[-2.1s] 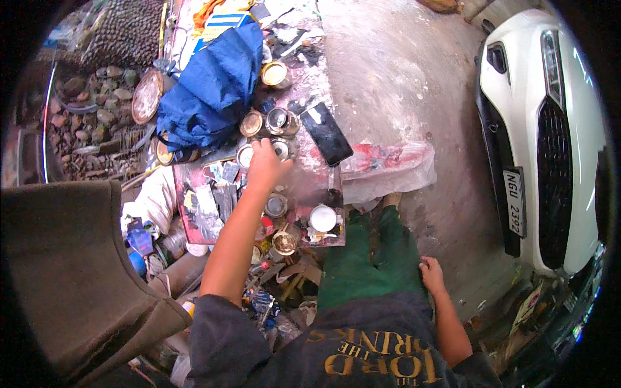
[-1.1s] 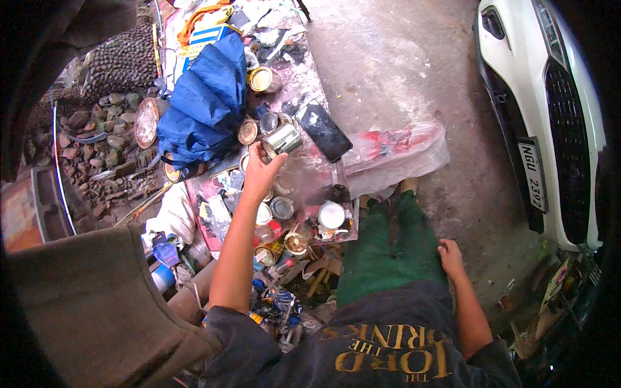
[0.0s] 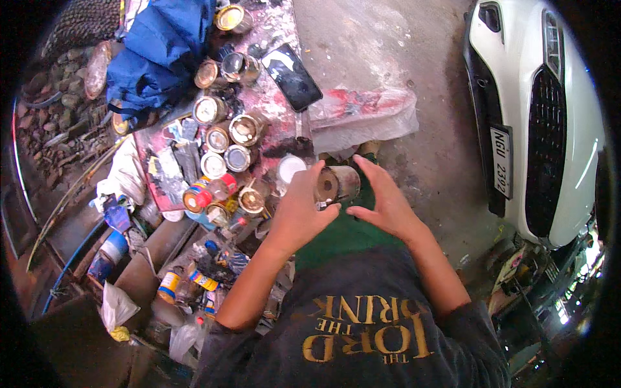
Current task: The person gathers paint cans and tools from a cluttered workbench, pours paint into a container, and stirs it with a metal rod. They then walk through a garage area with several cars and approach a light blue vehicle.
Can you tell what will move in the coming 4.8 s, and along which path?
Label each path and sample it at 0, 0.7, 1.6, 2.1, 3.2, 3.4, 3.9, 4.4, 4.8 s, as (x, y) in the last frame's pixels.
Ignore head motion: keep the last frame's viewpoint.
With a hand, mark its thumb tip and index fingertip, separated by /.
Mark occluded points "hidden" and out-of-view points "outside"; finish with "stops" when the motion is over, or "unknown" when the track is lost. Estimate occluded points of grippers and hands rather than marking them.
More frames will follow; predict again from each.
small metal paint can: (338, 184) (350, 188) (405, 191) (466, 177) (423, 314) (418, 319) (369, 316) (286, 305) (269, 296)
small round paint can lid: (327, 185) (346, 188) (422, 179) (466, 174) (422, 314) (418, 319) (368, 317) (286, 305) (277, 301)
left hand: (334, 207)/(317, 163) (335, 212)/(327, 191) (390, 211)/(387, 208) (423, 226)/(420, 226) (438, 315)/(408, 322) (432, 313)/(402, 321) (380, 313)/(353, 320) (292, 299)/(277, 309) (273, 288)/(260, 299)
right hand: (355, 207)/(361, 162) (346, 212)/(353, 170) (414, 211)/(399, 181) (470, 197)/(465, 150) (433, 301)/(408, 315) (430, 310)/(400, 328) (377, 303)/(346, 308) (340, 242)/(331, 225) (253, 277)/(248, 273)

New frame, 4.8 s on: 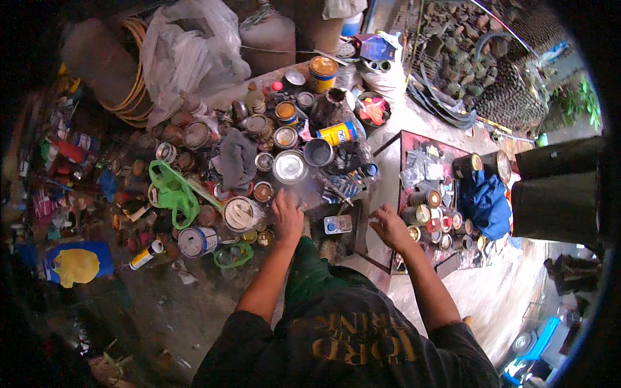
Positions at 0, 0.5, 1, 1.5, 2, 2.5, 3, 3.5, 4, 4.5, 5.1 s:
small round paint can lid: (297, 217) (290, 199) stops
flat metal stirring stick: hidden hidden hidden (344, 87) (352, 101) (347, 113) (339, 106) (321, 98) (334, 109) (352, 117) (346, 130)
dark paint-stained rag: hidden (212, 159) (212, 159) (202, 147) (209, 130) (307, 127) (325, 117) (317, 107) (315, 84) (318, 84) (332, 82)
left hand: (301, 211)/(292, 191) (313, 239)/(311, 224) (215, 176)/(210, 175) (197, 142)/(190, 140) (200, 128)/(196, 121) (300, 127)/(294, 120) (328, 119)/(328, 117) (325, 103)/(329, 111) (322, 81)/(333, 89) (325, 90)/(335, 88) (333, 98)/(331, 91)
right hand: (373, 223)/(373, 217) (352, 101)/(355, 98) (351, 94)/(360, 96) (355, 81)/(361, 81) (378, 107)/(379, 104) (360, 131)/(361, 136) (342, 126)/(342, 134) (321, 124)/(322, 130) (338, 127)/(337, 137) (368, 146)/(364, 154) (361, 150)/(355, 156)

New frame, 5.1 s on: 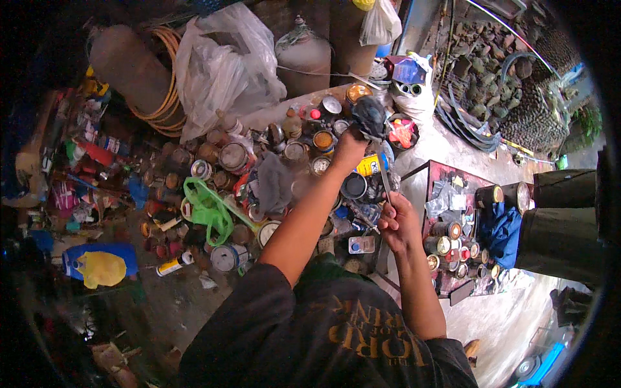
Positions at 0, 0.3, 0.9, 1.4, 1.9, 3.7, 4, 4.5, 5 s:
small round paint can lid: (325, 227) (325, 227) (325, 227) (325, 227) (325, 227) (323, 228) (324, 229) (322, 228) (309, 225)
flat metal stirring stick: (383, 173) (391, 184) (363, 250) (351, 282) (345, 254) (341, 261) (339, 254) (335, 250) (333, 246)
dark paint-stained rag: (369, 115) (285, 110) (264, 143) stops
left hand: (371, 135)/(369, 127) (299, 117)/(300, 117) (320, 214)/(329, 213) (324, 265)/(325, 263) (326, 238)/(318, 225) (327, 238)/(322, 218) (328, 237)/(322, 218) (327, 235)/(318, 216) (312, 235)/(309, 229)
right hand: (395, 193)/(390, 198) (405, 219)/(398, 223) (388, 274)/(382, 277) (378, 298)/(374, 292) (346, 262)/(350, 256) (331, 238)/(330, 239) (332, 238)/(332, 234) stops

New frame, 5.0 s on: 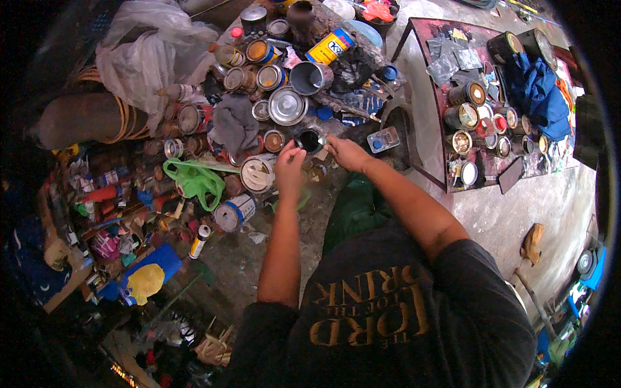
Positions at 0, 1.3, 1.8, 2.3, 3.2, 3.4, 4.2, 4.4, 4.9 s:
small metal paint can: (310, 141) (310, 141) (310, 141) (310, 141) (310, 141) (310, 141) (311, 141) (310, 141) (377, 131)
small round paint can lid: (296, 143) (302, 154) (315, 148) (232, 219) (227, 220) stops
flat metal stirring stick: (333, 155) (357, 160) (399, 171) (395, 167) (242, 158) (245, 158) (258, 175) stops
left hand: (302, 152)/(298, 147) (291, 169)/(296, 168) (305, 159)/(309, 159) (239, 229)/(240, 225) (235, 228)/(234, 222) (240, 230)/(237, 223) (317, 228)/(319, 215) (326, 213)/(327, 200) (327, 118)/(328, 118)
right hand: (326, 147)/(328, 141) (357, 163)/(361, 160) (398, 180)/(399, 169) (401, 176)/(401, 166) (246, 164)/(244, 153) (248, 163)/(245, 150) (323, 156)/(324, 125) (317, 156)/(317, 125) (378, 151)/(385, 113)

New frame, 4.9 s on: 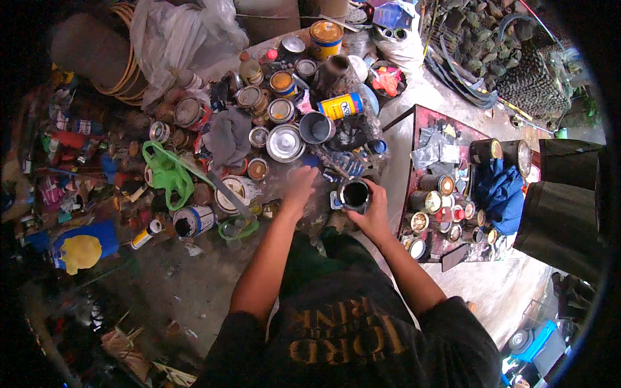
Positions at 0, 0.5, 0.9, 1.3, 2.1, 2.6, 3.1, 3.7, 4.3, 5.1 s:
small metal paint can: (355, 195) (422, 201) (435, 195) (437, 205) (418, 258) (418, 256) (418, 258) (414, 262) (419, 267) (428, 268)
spray gun with metal cup: (316, 129) (325, 132) (349, 150) (349, 182) (367, 232) (373, 231) (376, 233) (376, 232) (378, 233) (384, 238)
left hand: (314, 169)/(312, 167) (335, 155)/(336, 158) (340, 167)/(333, 155) (321, 205)/(310, 181) (329, 241)/(325, 210) (333, 241)/(329, 210) (337, 243)/(333, 211) (338, 242)/(334, 211) (339, 243)/(335, 213) (344, 247)/(340, 213)
right hand: (347, 211)/(365, 181) (407, 215)/(436, 190) (418, 207)/(451, 182) (419, 219)/(449, 187) (423, 270)/(426, 221) (431, 268)/(429, 217) (434, 268)/(426, 215) (435, 273)/(425, 218) (439, 275)/(431, 221) (445, 275)/(438, 225)

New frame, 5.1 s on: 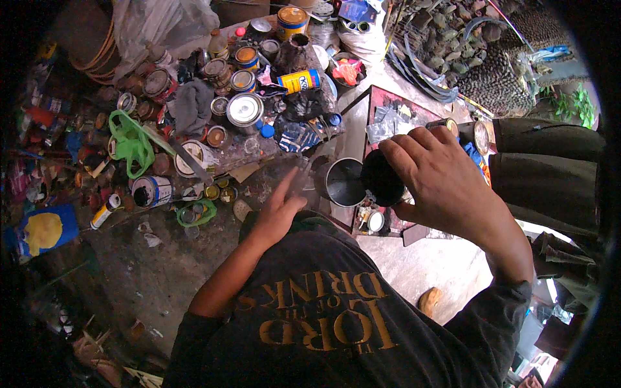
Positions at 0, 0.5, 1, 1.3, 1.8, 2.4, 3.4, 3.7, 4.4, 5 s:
small metal paint can: (385, 177) (386, 177) (390, 157) (359, 125) (285, 109) (275, 109) (276, 107) (276, 107) hidden hidden
spray gun with metal cup: (340, 182) (341, 184) (333, 165) (301, 149) (266, 187) (245, 232) (201, 273) (156, 252) (139, 114) (156, 104)
left hand: (300, 200)/(296, 169) (302, 201)/(298, 171) (299, 189)/(296, 166) (282, 181)/(279, 160) (256, 213)/(245, 196) (240, 253)/(231, 234) (210, 296)/(203, 283) (167, 280)/(156, 263) (129, 145)/(123, 141) (147, 125)/(133, 128)
right hand: (406, 205)/(390, 146) (404, 207)/(390, 148) (385, 186)/(399, 133) (351, 150)/(374, 105) (284, 124)/(300, 92) (283, 125)/(297, 94) (276, 219)/(276, 209) (188, 124)/(185, 117) (174, 80)/(178, 74) (166, 87)/(168, 72)

